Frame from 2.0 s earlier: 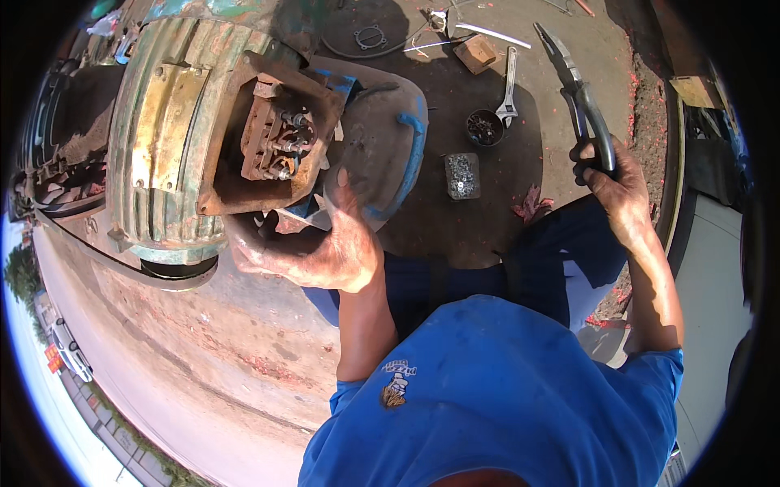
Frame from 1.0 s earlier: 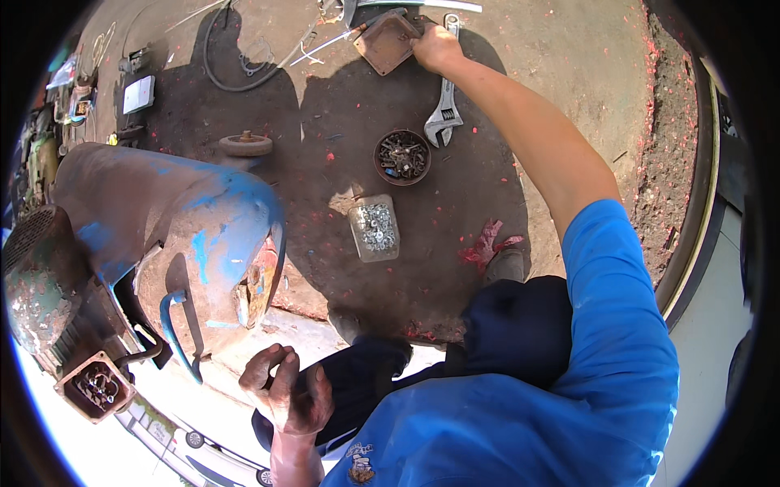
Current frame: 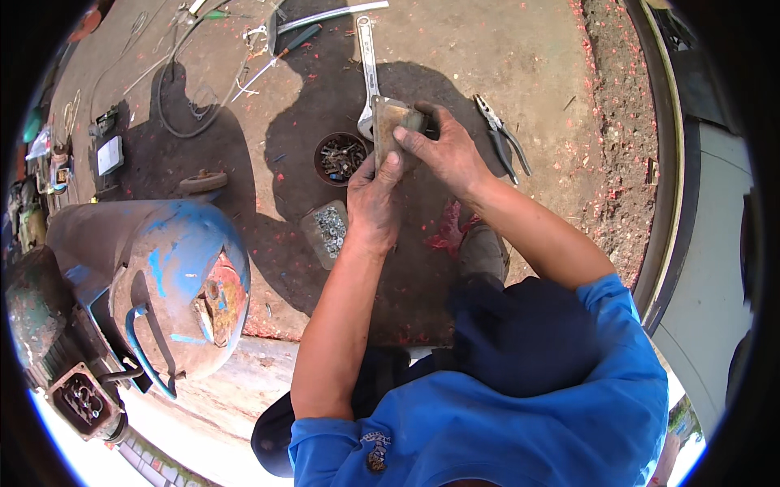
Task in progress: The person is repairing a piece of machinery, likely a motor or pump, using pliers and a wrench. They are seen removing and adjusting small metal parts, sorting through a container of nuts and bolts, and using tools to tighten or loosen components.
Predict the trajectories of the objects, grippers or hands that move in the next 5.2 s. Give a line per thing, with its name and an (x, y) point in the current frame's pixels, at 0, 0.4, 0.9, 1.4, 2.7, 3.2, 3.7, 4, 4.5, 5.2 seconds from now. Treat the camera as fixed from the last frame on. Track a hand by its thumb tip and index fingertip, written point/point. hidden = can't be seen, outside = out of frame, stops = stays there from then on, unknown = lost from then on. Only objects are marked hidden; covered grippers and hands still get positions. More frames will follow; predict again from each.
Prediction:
rusty square terminal box cover: (395, 131) (436, 105) (373, 70) (242, 224) (104, 470) (83, 411) (85, 410) (86, 410) (86, 410) (78, 395)
left hand: (396, 151)/(402, 135) (362, 176)/(380, 169) (390, 210)/(389, 205) (344, 279)/(332, 241) (239, 405)/(197, 408) (202, 415)/(182, 428) (177, 473)/(159, 473) (190, 449)/(166, 452) (387, 316)/(393, 300) (113, 363)/(64, 387)
right hand: (398, 133)/(415, 112) (425, 95)/(443, 76) (385, 80)/(395, 55) (307, 114)/(269, 118) (98, 447)/(45, 390) (100, 374)/(53, 388) unknown

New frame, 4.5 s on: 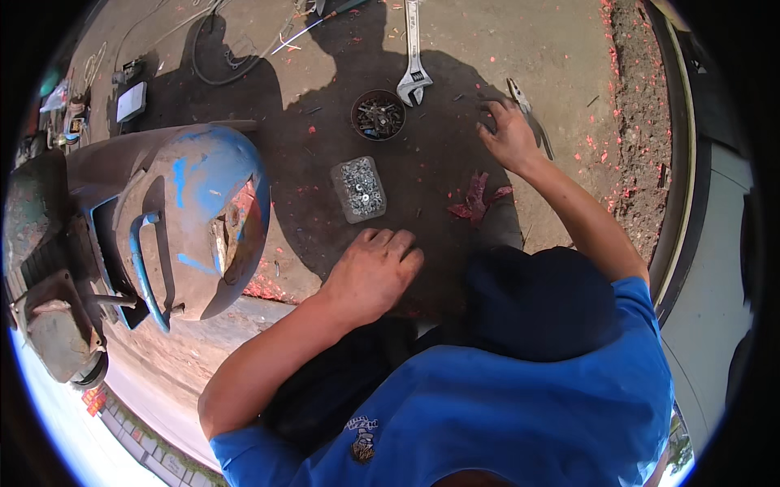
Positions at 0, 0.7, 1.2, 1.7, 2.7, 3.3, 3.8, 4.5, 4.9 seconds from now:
rusty square terminal box cover: (58, 331) (54, 303) (74, 343) (211, 186) hidden outside outside hidden hidden
left hand: (407, 274)/(416, 257) (99, 282)/(36, 296) (100, 391)/(58, 305) (143, 224)/(216, 148) outside/(415, 58) outside/(403, 29) outside unknown
right hand: (482, 126)/(487, 106) (463, 133)/(462, 115) (437, 127)/(429, 99) (274, 137)/(266, 111) unknown

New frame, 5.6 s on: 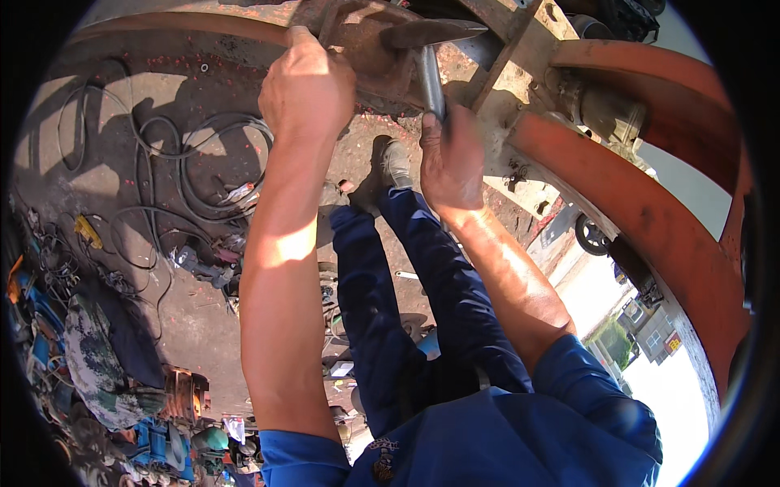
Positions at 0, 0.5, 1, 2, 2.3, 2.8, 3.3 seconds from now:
rusty square terminal box cover: (369, 49) (371, 42) (370, 39) (372, 29) (373, 27) (374, 23) (381, 30)
hammer with silver metal handle: (430, 83) (442, 68) (431, 65) (427, 72) (423, 76) (418, 79) (403, 77)
left hand: (333, 51)/(313, 50) (334, 41)/(317, 35) (336, 43)/(321, 38) (337, 37)/(319, 36) (341, 40)/(325, 43) stops
right hand: (428, 117)/(441, 104) (439, 109)/(448, 100) (431, 104)/(441, 86) (427, 111)/(437, 95) (428, 122)/(440, 97) (419, 124)/(433, 95) (401, 122)/(416, 92)

